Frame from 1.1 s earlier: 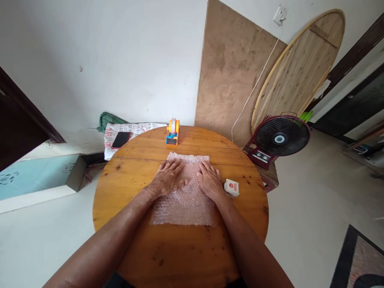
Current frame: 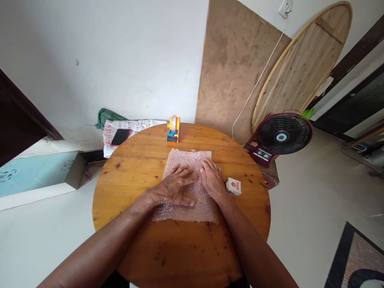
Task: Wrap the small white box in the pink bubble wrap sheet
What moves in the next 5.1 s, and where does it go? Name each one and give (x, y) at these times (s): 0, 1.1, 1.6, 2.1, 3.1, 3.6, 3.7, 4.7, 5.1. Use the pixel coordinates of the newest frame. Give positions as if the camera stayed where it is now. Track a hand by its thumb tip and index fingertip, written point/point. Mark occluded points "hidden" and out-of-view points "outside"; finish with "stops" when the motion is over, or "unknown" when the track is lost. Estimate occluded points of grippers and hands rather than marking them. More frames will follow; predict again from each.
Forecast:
small white box with red logo: (234, 186) (234, 186) (231, 182) (172, 199) (193, 181) stops
pink bubble wrap sheet: (188, 187) (182, 185) (180, 186) (179, 184) (187, 188) (187, 188) (187, 188) (187, 189) (190, 186)
left hand: (193, 207)/(199, 179) (193, 207)/(198, 181) (191, 199)/(198, 185) (190, 194)/(194, 180) (182, 180)/(188, 158) (185, 178)/(190, 161) (185, 179)/(190, 161) (183, 175)/(188, 162) (178, 223)/(184, 215)
right hand: (203, 169)/(202, 161) (220, 178)/(215, 167) (227, 185)/(227, 175) (166, 204)/(166, 195) (193, 191)/(189, 171) (194, 189)/(191, 177) (194, 189)/(191, 178) (197, 188)/(191, 177) (199, 187)/(193, 176)

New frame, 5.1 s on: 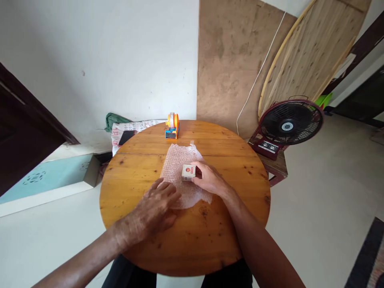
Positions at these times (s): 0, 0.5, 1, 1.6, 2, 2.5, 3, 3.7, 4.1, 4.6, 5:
pink bubble wrap sheet: (185, 178) (187, 169) (187, 164) (187, 167) (187, 167) (180, 166) (180, 167) (179, 168) (184, 166) (189, 164) (193, 168)
left hand: (173, 211)/(178, 205) (181, 179)/(182, 181) (188, 169)/(185, 169) (187, 171)/(184, 173) (190, 171)/(185, 170) (190, 171)/(188, 166) (182, 172)/(181, 168) (178, 171)/(167, 174) (183, 171)/(181, 171) (189, 177)/(192, 177) (190, 175)/(191, 175)
right hand: (194, 179)/(188, 168) (192, 173)/(189, 163) (195, 167)/(196, 167) (197, 168)/(198, 171) (198, 167)/(199, 170) (188, 174)/(188, 178) (187, 177)/(188, 178) (190, 178)/(187, 179) (189, 178)/(185, 179) (193, 179)/(189, 171) (211, 165)/(210, 158)

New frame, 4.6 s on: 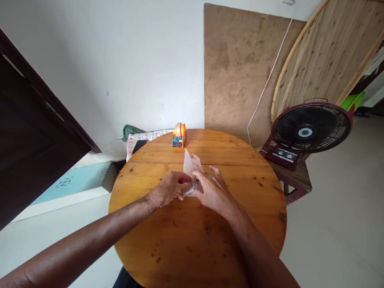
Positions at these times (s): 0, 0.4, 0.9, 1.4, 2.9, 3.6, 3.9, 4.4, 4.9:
left hand: (191, 187)/(194, 187) (193, 185)/(194, 185) (193, 187)/(197, 185) (195, 189)/(196, 185) (195, 190)/(195, 187) (196, 190)/(197, 185) (195, 190)/(198, 183) (184, 185)/(190, 186) (182, 182)/(186, 182)
right hand: (195, 189)/(191, 181) (214, 174)/(214, 168) (205, 176)/(206, 180) (210, 176)/(209, 177) (206, 184)/(209, 187) (198, 176)/(202, 184) (195, 176)/(199, 182) (193, 182)/(192, 184) (191, 188)/(190, 184)

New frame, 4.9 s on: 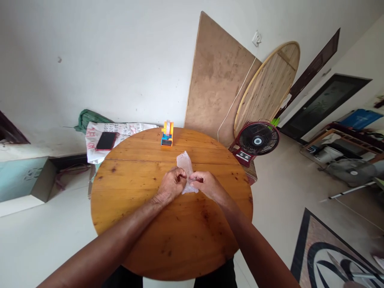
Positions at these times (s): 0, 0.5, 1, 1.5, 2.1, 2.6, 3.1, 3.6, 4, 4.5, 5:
left hand: (182, 180)/(186, 179) (194, 179)/(186, 180) (192, 181)/(186, 181) (191, 182)/(190, 173) (191, 182)/(192, 167) (192, 182)/(196, 175) (192, 182)/(196, 177) (191, 182)/(194, 177) (191, 181)/(194, 178) (191, 181)/(194, 176) (188, 180)/(181, 168)
right hand: (192, 184)/(189, 182) (196, 185)/(193, 187) (198, 171)/(192, 173) (194, 170)/(189, 170) (192, 169)/(186, 169) (191, 168)/(188, 166) (186, 164)/(189, 165) (186, 166)/(188, 167) (186, 165)/(187, 165) (189, 165)/(188, 162) (192, 174)/(193, 171)

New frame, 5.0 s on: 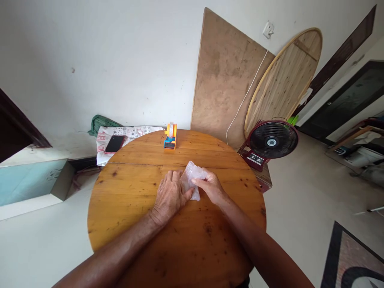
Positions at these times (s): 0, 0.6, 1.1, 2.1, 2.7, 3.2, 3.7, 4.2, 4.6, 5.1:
pink bubble wrap sheet: (193, 180) (193, 191) (192, 198) (192, 191) (188, 181) (192, 175) stops
left hand: (189, 187)/(182, 173) (185, 190)/(187, 183) (182, 190)/(188, 191) (187, 190)/(190, 182) (190, 174)/(188, 177) (195, 180)/(192, 169) (196, 183)/(192, 173) (197, 185)/(196, 175) (196, 182)/(196, 175) (195, 179)/(194, 166)
right hand: (192, 180)/(194, 177) (198, 190)/(193, 188) (195, 200)/(189, 190) (198, 193)/(190, 180) (191, 184)/(188, 173) (194, 179)/(199, 161) (196, 183)/(191, 169) (197, 185)/(192, 176) (197, 182)/(190, 175) (195, 182)/(200, 160)

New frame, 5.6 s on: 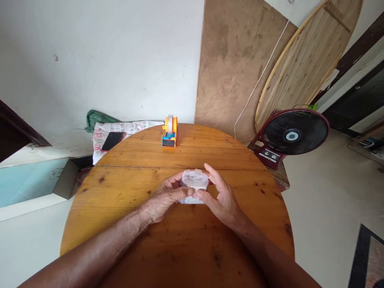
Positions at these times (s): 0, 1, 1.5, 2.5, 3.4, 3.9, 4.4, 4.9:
pink bubble wrap sheet: (194, 186) (194, 193) (193, 193) (188, 191) (190, 191) (187, 194) (187, 195) (186, 198)
left hand: (195, 190)/(199, 174) (197, 186)/(194, 180) (197, 188)/(196, 181) (192, 181)/(191, 177) (190, 179)/(194, 178) (189, 181)/(189, 177) (191, 183)/(193, 187) (187, 182)/(189, 187)
right hand: (198, 192)/(205, 164) (203, 189)/(202, 177) (202, 190)/(198, 180) (196, 197)/(191, 184) (196, 199)/(198, 174) (195, 200)/(193, 178) (195, 202)/(193, 178) (193, 204)/(191, 177)

